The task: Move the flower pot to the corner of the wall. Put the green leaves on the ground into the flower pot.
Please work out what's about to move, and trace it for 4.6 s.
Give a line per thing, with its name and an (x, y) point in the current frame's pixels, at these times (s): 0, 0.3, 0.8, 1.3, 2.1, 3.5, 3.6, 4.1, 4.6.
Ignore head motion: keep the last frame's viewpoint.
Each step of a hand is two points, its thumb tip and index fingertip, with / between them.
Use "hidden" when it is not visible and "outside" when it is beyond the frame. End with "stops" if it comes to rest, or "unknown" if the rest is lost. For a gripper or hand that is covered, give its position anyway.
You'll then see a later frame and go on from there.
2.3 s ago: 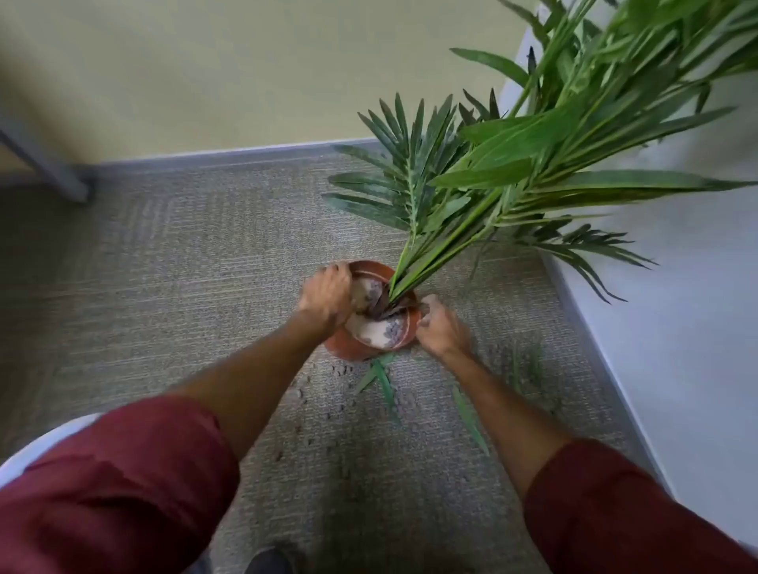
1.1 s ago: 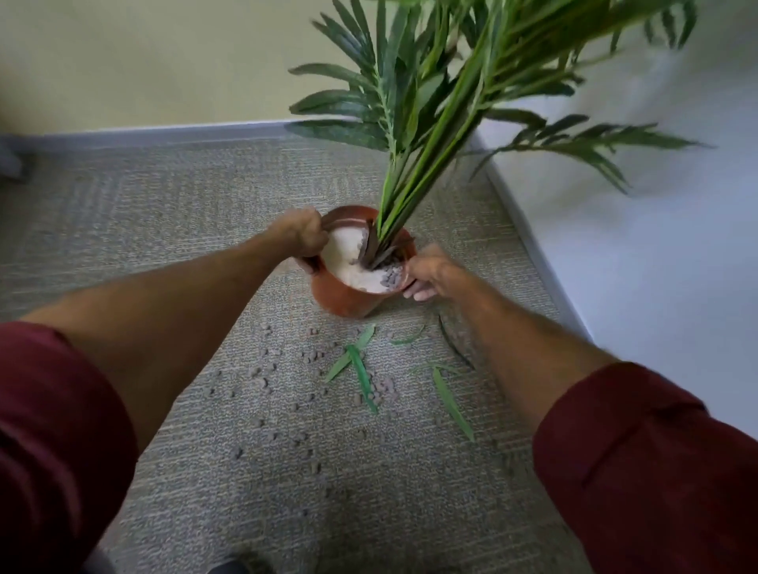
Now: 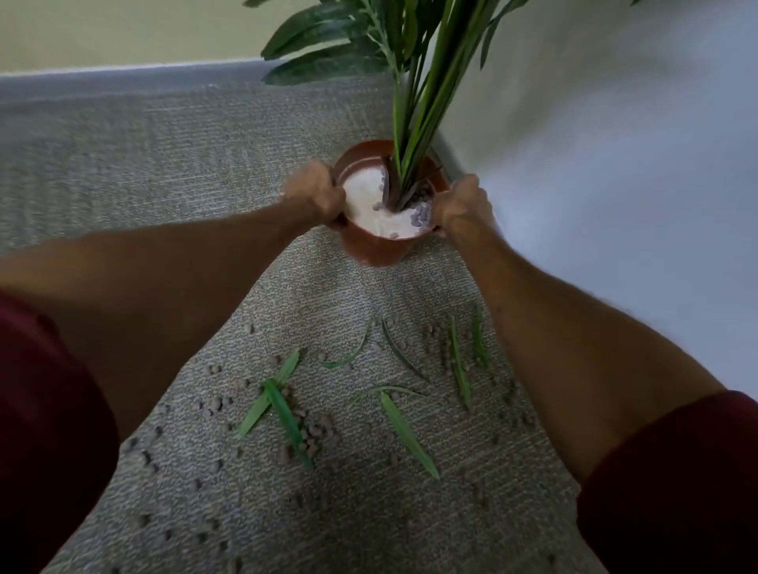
crossed pair of green leaves: (277, 401) (277, 401) (277, 401) (287, 398) (286, 384) (289, 361) (301, 326) (364, 195) (365, 192)
light green leaf with thin stem: (407, 432) (407, 432) (407, 432) (407, 432) (406, 434) (402, 375) (412, 339) (442, 206) (424, 198)
left hand: (335, 186)/(337, 193) (335, 172)/(332, 189) (319, 208)/(303, 189) (284, 403)/(249, 419) (281, 403)/(269, 398) (293, 376)/(284, 365) (310, 337)/(299, 329) (373, 193)/(356, 187) (367, 181)/(348, 172)
right hand: (442, 194)/(454, 189) (445, 192)/(451, 190) (447, 196)/(443, 208) (401, 341)/(402, 349) (390, 390)/(391, 381) (421, 373)/(424, 385) (426, 339)/(426, 355) (447, 200)/(455, 194) (432, 184)/(443, 180)

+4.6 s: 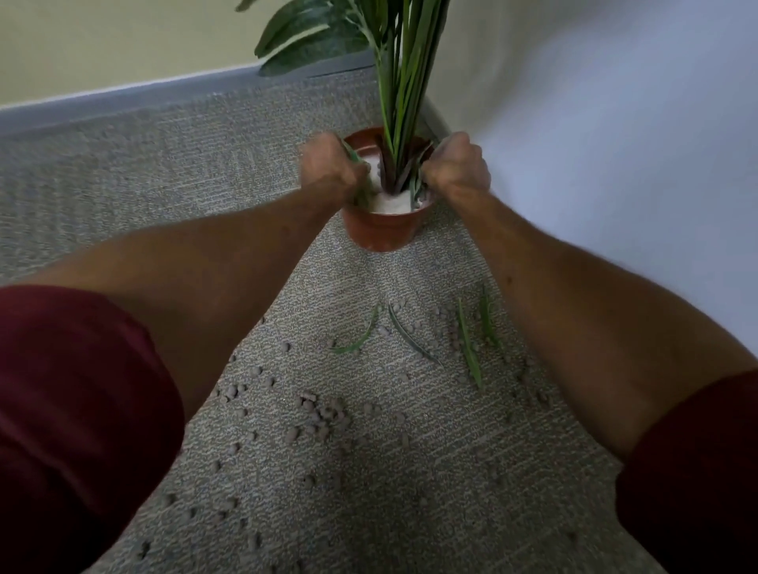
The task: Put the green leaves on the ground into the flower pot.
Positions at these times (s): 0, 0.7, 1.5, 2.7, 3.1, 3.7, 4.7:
thin curved green leaves: (361, 336) (368, 334) (391, 317) (382, 269) (356, 176) (370, 186) hidden
pair of narrow green leaves: (477, 333) (477, 333) (469, 339) (485, 290) (443, 199) (417, 186) (408, 187)
left hand: (363, 166)/(344, 159) (366, 299)/(350, 290) (389, 324)/(378, 322) (382, 273)/(385, 288) (353, 182)/(356, 189) (366, 150)/(349, 157) (227, 273)/(241, 269)
right hand: (428, 164)/(439, 158) (491, 306)/(506, 298) (484, 335)/(487, 331) (484, 293)/(487, 298) (441, 208)/(444, 210) (421, 152)/(438, 148) (349, 221)/(354, 230)

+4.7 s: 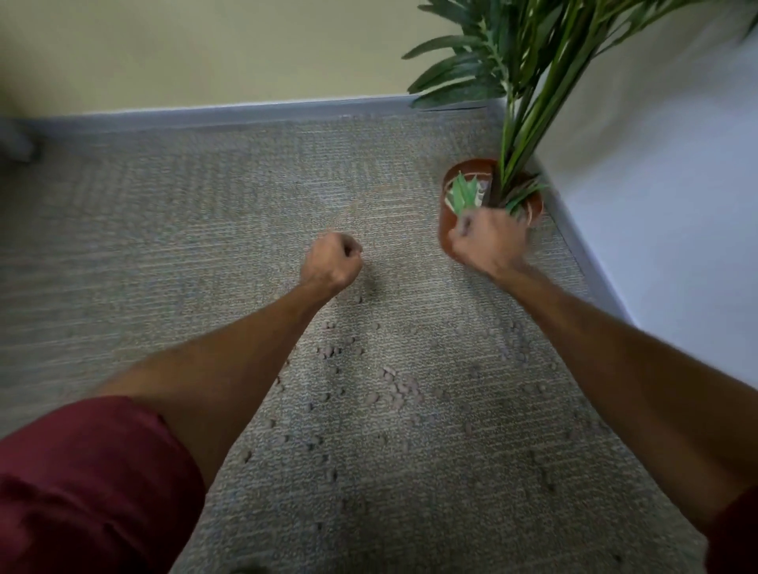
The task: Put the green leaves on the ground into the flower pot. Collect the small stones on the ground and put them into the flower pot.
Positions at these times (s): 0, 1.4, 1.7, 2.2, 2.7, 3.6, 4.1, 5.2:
handful of small stones: (397, 389) (397, 389) (371, 378) (378, 378) (375, 380) (475, 223) (489, 203) hidden
left hand: (352, 254)/(360, 254) (363, 372)/(361, 341) (360, 370)/(365, 356) (365, 395)/(369, 358) (355, 375)/(361, 371) (468, 225)/(461, 226) (479, 196)/(487, 192) (302, 331)/(296, 315)
right hand: (459, 229)/(460, 237) (369, 405)/(386, 347) (366, 403)/(373, 357) (377, 410)/(386, 355) (386, 387)/(387, 385) (483, 226)/(489, 221) (514, 198)/(508, 194) (360, 327)/(368, 320)

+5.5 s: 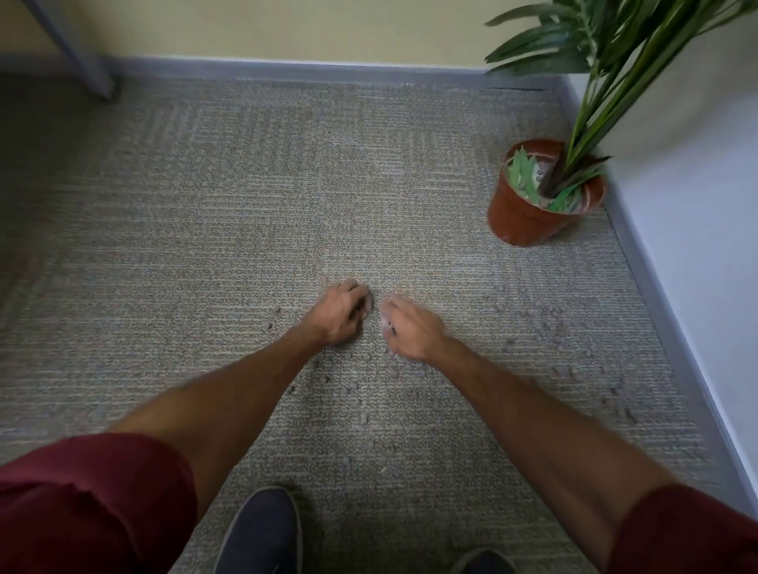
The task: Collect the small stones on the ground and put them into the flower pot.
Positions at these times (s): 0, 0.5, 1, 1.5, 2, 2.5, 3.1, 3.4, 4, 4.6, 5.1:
handful of small stones: (402, 351) (402, 351) (395, 350) (398, 357) (403, 337) (452, 280) (544, 172) (544, 174) hidden hidden hidden
left hand: (357, 309)/(363, 310) (383, 356)/(378, 315) (388, 363)/(392, 340) (387, 361)/(390, 353) (385, 337)/(385, 335) (442, 294)/(435, 292) (546, 163)/(542, 165) (542, 168)/(543, 162) (338, 244)/(347, 241) (284, 319)/(281, 315) (316, 341)/(312, 338)
right hand: (384, 322)/(385, 305) (416, 378)/(438, 316) (395, 380)/(400, 331) (401, 377)/(405, 351) (420, 351)/(419, 353) (476, 283)/(478, 280) (557, 177)/(554, 175) (572, 178)/(555, 171) (423, 247)/(406, 259) (298, 317)/(300, 304) (361, 350)/(357, 338)

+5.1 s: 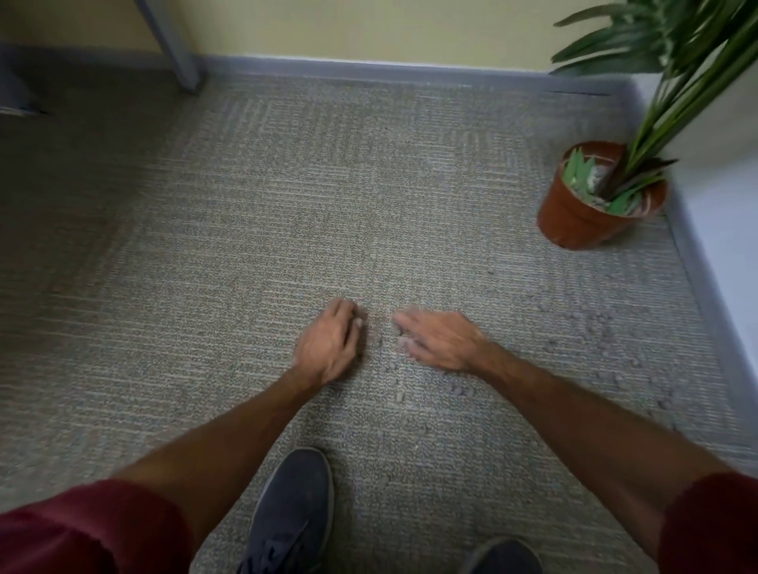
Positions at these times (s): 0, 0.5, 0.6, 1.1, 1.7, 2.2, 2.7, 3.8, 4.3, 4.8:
handful of small stones: hidden (404, 346) (401, 345) (411, 351) (404, 354) (412, 337) (491, 260) hidden hidden hidden
left hand: (362, 318)/(358, 316) (389, 342)/(388, 340) (387, 335)/(384, 330) (401, 368)/(404, 328) (402, 363)/(401, 346) (395, 339)/(396, 338) (479, 263)/(472, 265) (516, 206)/(515, 211) (414, 309)/(413, 296) (396, 329)/(401, 326)
right hand: (403, 332)/(399, 321) (414, 332)/(415, 323) (413, 333)/(412, 327) (406, 379)/(419, 321) (414, 364)/(406, 349) (425, 346)/(425, 343) (510, 268)/(514, 262) (575, 211)/(563, 209) (497, 270)/(488, 252) (431, 313)/(426, 312)

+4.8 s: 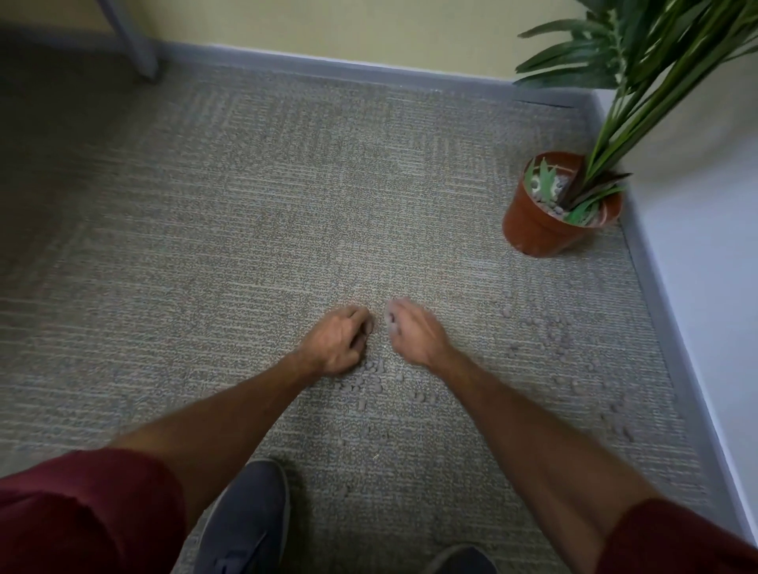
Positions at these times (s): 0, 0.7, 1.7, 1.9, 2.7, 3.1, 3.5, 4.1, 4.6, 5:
handful of small stones: (370, 379) (370, 379) (369, 382) (368, 387) (387, 356) (449, 277) (542, 199) hidden hidden hidden
left hand: (360, 334)/(365, 331) (333, 401)/(312, 372) (356, 386)/(353, 379) (354, 389)/(352, 387) (373, 360)/(373, 362) (443, 284)/(443, 284) (533, 203)/(539, 201) (517, 198)/(523, 201) (383, 348)/(387, 344) (345, 406)/(347, 381)
right hand: (396, 318)/(391, 317) (410, 411)/(418, 354) (361, 411)/(359, 375) (364, 411)/(364, 395) (402, 372)/(405, 366) (469, 293)/(470, 289) (559, 208)/(562, 202) (564, 210)/(556, 208) (405, 343)/(402, 351) (329, 503)/(333, 475)

